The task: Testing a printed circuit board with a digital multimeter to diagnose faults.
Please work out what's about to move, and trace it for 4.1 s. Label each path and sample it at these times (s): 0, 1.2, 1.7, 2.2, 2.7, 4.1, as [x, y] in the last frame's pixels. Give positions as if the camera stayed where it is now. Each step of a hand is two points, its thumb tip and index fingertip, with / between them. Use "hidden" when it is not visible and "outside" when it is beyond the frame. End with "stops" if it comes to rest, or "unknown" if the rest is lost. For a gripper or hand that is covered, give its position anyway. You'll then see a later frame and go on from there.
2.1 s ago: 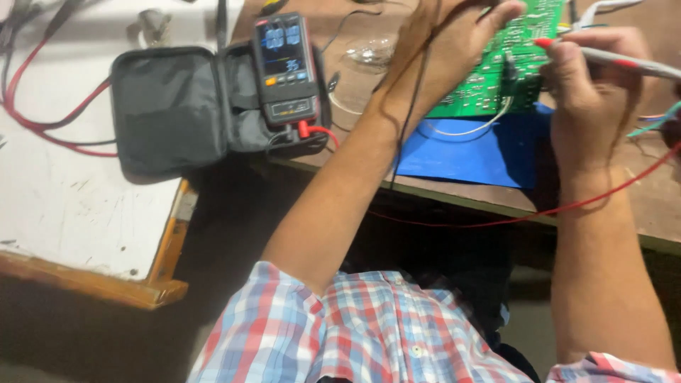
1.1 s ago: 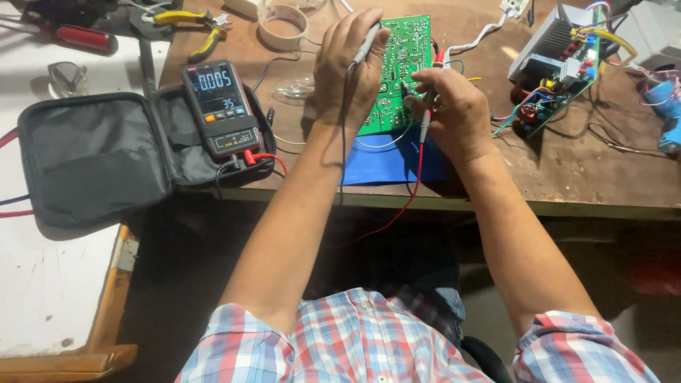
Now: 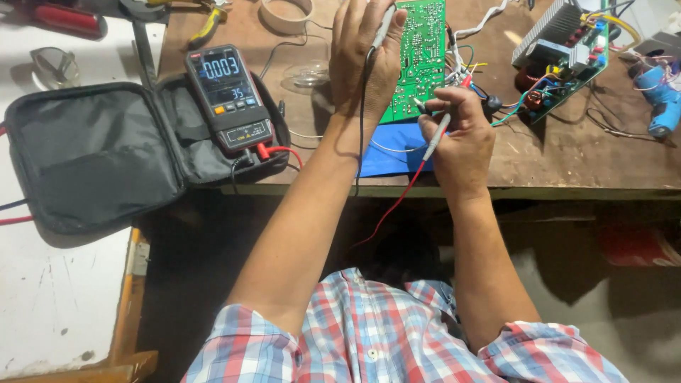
green printed circuit board: [413, 59] [404, 61] [400, 64] [400, 64] [400, 64] [407, 66]
red multimeter probe: [445, 120] [452, 177] [466, 166] [462, 168] [462, 165] [503, 132]
gray probe with black lead: [382, 29] [359, 28] [408, 170] [362, 157] [328, 117] [357, 62]
black alligator clip with white wire: [422, 107] [419, 115] [414, 121] [379, 170] hidden hidden
clear light bulb in black holder: [306, 79] [306, 79] [306, 79] [306, 79] [325, 46] [357, 34]
left hand: [401, 15]/outside outside [427, 158]/[427, 131] [377, 144]/[369, 130] [307, 113]/[313, 105] [400, 53]/[395, 48]
right hand: [421, 121]/[435, 97] [427, 173]/[432, 157] [446, 156]/[450, 141] [445, 157]/[449, 140] [442, 157]/[447, 140] [478, 124]/[463, 94]

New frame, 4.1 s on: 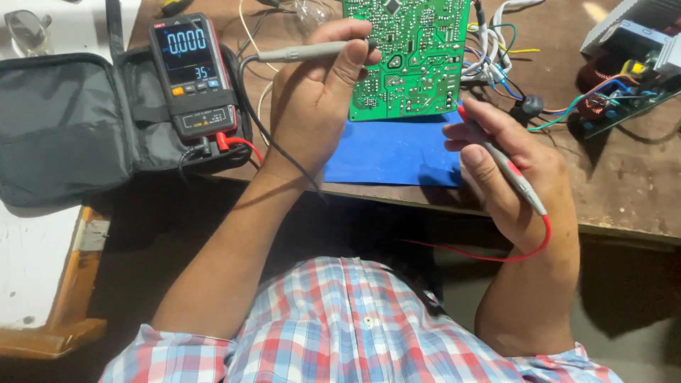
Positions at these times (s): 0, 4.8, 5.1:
green printed circuit board: [406, 51] hidden [431, 46]
red multimeter probe: [504, 162] hidden [499, 9]
gray probe with black lead: [311, 51] [193, 134] [264, 111]
left hand: [361, 44]/[371, 32] [207, 117]/[184, 92] [308, 83]/[294, 11]

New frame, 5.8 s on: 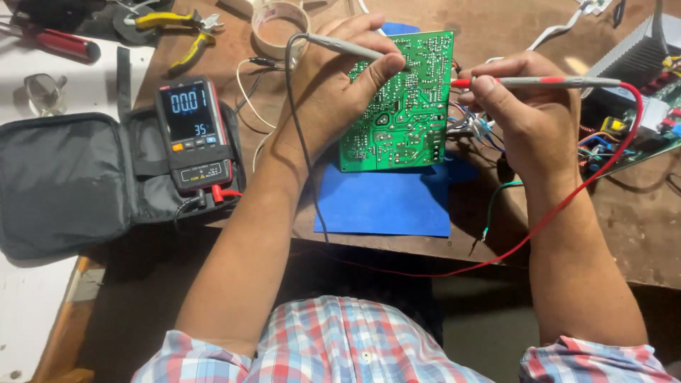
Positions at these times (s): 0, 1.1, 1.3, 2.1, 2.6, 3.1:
red multimeter probe: [532, 82] [509, 93] [504, 97] [501, 98] stops
gray probe with black lead: [351, 49] [355, 60] [351, 58] [354, 62] stops
left hand: [401, 59]/[396, 55] [395, 77]/[390, 78] [392, 76]/[390, 80] [392, 82]/[389, 84] stops
right hand: [477, 79]/[481, 80] [453, 96]/[451, 100] [447, 99]/[450, 100] [445, 102]/[452, 102] stops

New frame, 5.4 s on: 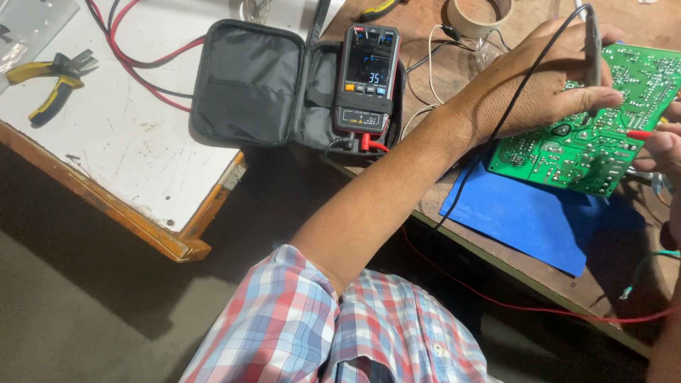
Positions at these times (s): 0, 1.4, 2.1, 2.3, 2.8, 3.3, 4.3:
right hand: [649, 133]/[638, 99] [655, 137]/[651, 111] [648, 137]/[648, 109] [652, 137]/[634, 130] [649, 132]/[635, 123] [646, 129]/[632, 113] [646, 132]/[630, 105]

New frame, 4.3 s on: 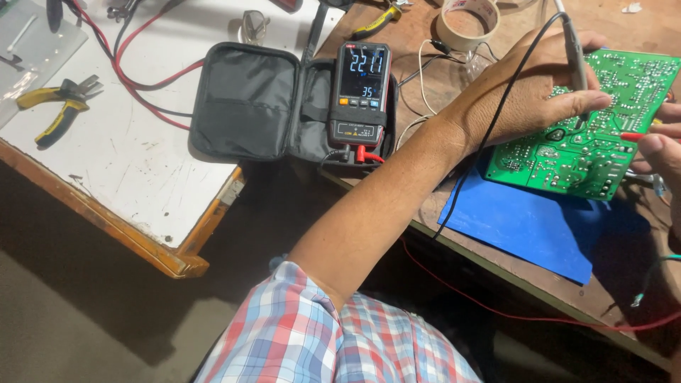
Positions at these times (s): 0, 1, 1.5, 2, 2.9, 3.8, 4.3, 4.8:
red multimeter probe: [651, 138] [645, 136] [644, 137] [645, 138] outside outside stops
right hand: [641, 135]/[623, 111] [640, 135]/[623, 109] [643, 134]/[627, 99] [645, 135]/[648, 100] [650, 136]/[638, 127] [646, 132]/[651, 132] [639, 130]/[627, 126] [646, 131]/[648, 131]

